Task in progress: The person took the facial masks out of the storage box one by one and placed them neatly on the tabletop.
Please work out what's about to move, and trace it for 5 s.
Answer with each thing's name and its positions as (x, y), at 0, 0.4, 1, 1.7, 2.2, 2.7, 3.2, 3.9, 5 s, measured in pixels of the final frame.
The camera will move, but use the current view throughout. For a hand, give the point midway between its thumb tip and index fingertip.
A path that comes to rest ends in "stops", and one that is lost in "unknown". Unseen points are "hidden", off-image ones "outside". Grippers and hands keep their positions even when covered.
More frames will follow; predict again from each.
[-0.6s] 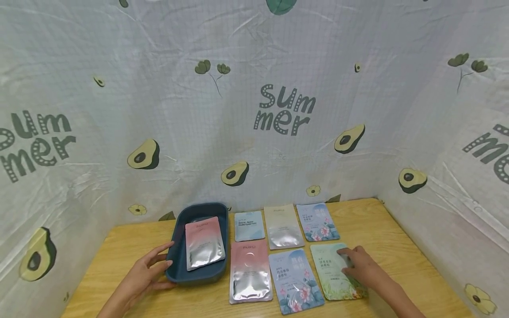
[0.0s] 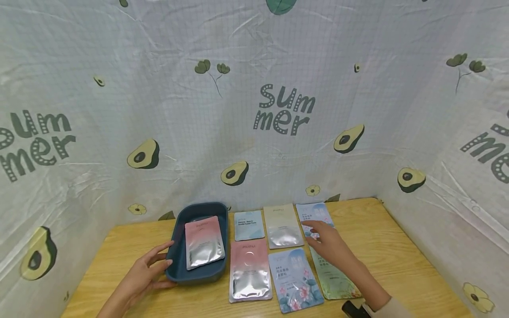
pink and silver facial mask packet: (204, 243) (204, 243) (204, 243) (204, 243) (204, 243) (204, 243) (196, 242) (196, 239) (208, 225)
right hand: (301, 231) (279, 227) (245, 216) (206, 206) (195, 213) (193, 225) (199, 229) (191, 230) (203, 216)

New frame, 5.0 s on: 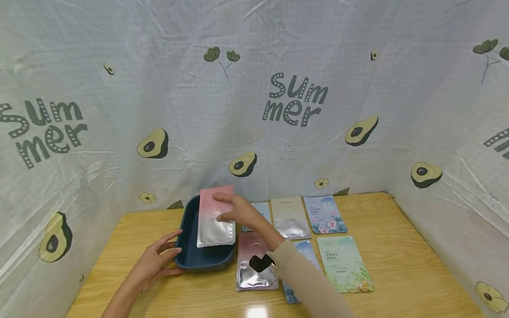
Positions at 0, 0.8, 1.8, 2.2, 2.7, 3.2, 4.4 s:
pink and silver facial mask packet: (216, 216) (236, 217) (311, 229) (328, 235) (335, 237) (345, 238) (388, 240)
right hand: (211, 208) (232, 207) (305, 217) (322, 224) (328, 226) (336, 227) (384, 223)

